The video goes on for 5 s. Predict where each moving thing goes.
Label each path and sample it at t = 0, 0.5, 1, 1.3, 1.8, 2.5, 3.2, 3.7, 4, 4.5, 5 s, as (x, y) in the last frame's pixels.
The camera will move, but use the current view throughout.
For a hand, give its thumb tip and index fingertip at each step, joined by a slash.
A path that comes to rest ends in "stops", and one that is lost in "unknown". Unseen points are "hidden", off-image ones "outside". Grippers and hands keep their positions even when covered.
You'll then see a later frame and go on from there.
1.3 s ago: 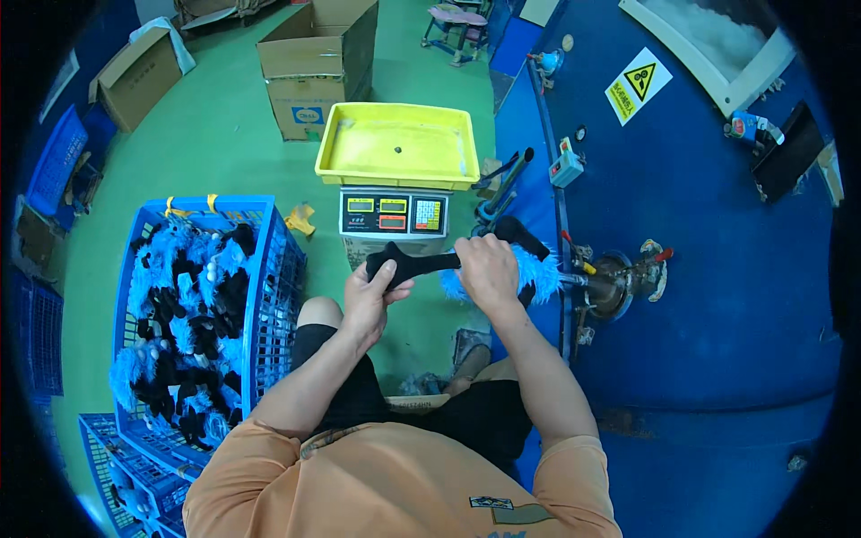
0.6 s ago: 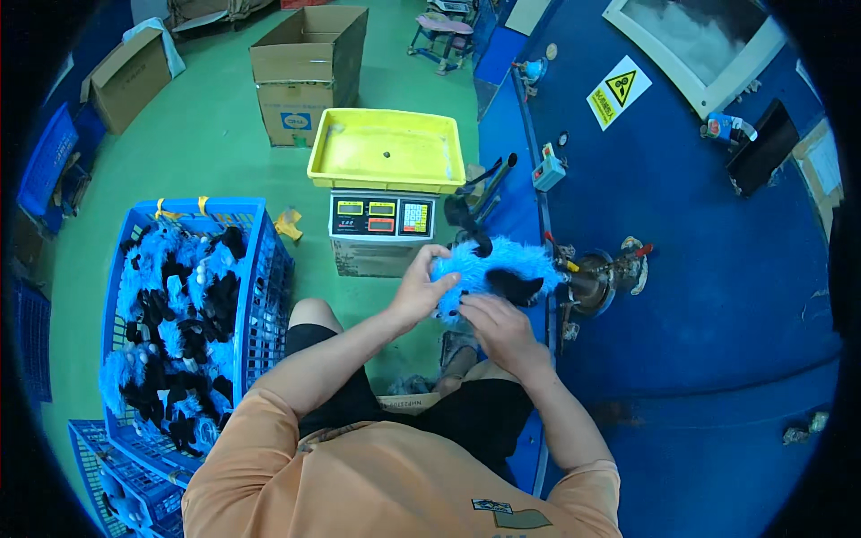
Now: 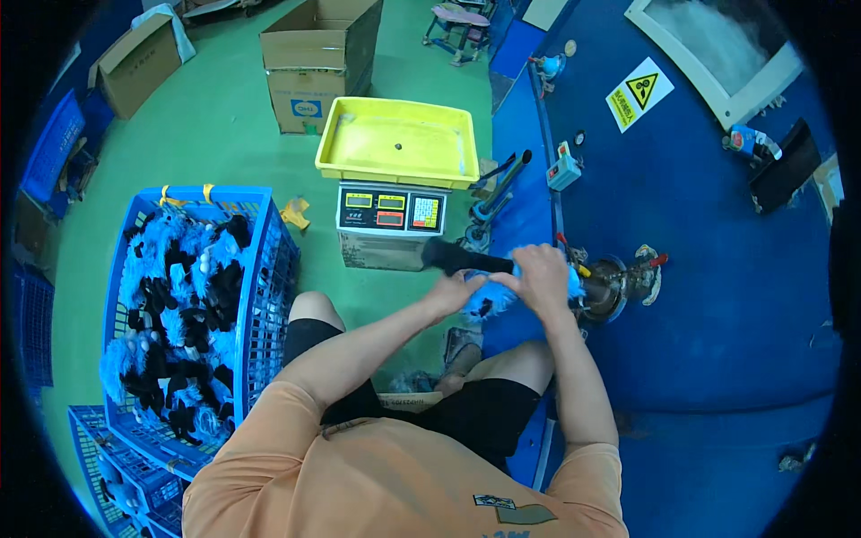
blue furry plush toy with black limbs: (518, 286) (526, 285) (519, 287) (503, 286) (470, 277) (505, 264) (496, 260) (496, 258) (491, 269) (500, 261) (493, 252)
left hand: (467, 287)/(466, 278) (472, 250)/(473, 254) (452, 250)/(453, 255) (424, 252)/(427, 252) (386, 263)/(391, 250) (467, 251)/(460, 236) (442, 239)/(442, 228) (452, 231)/(451, 222) (443, 265)/(442, 250) (462, 256)/(460, 236) (439, 238)/(432, 208)
right hand: (495, 273)/(518, 263) (522, 281)/(529, 268) (503, 274)/(515, 263) (478, 270)/(494, 260) (443, 254)/(464, 248) (491, 270)/(513, 243) (496, 262)/(501, 249) (493, 259)/(502, 253) (488, 259)/(498, 251) (490, 265)/(497, 253) (478, 257)/(497, 249)

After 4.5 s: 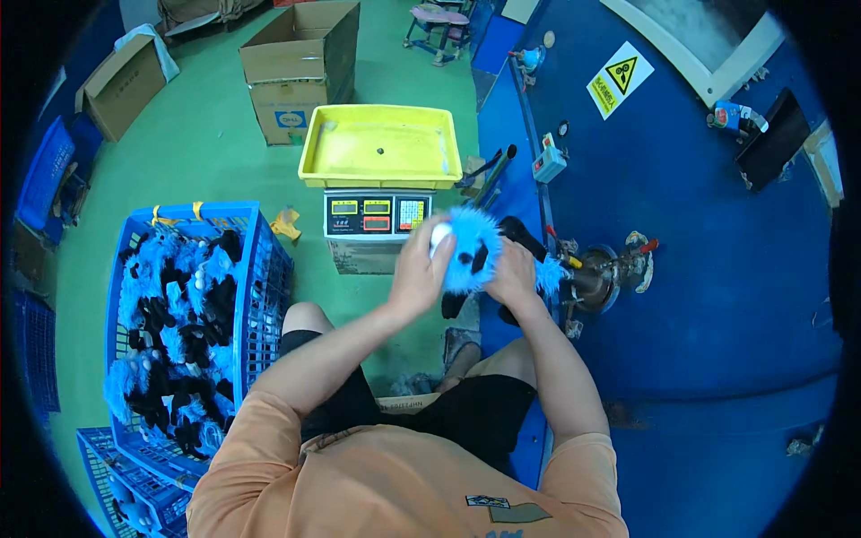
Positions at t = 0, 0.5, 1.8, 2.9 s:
blue furry plush toy with black limbs: (488, 260) (482, 250) (452, 262) (500, 263)
left hand: (450, 257)/(447, 237) (425, 240)/(417, 211) (408, 272)/(404, 255) (451, 254)/(442, 227)
right hand: (480, 264)/(486, 251) (467, 257)/(486, 247) (462, 235)/(472, 243) (513, 240)/(518, 249)

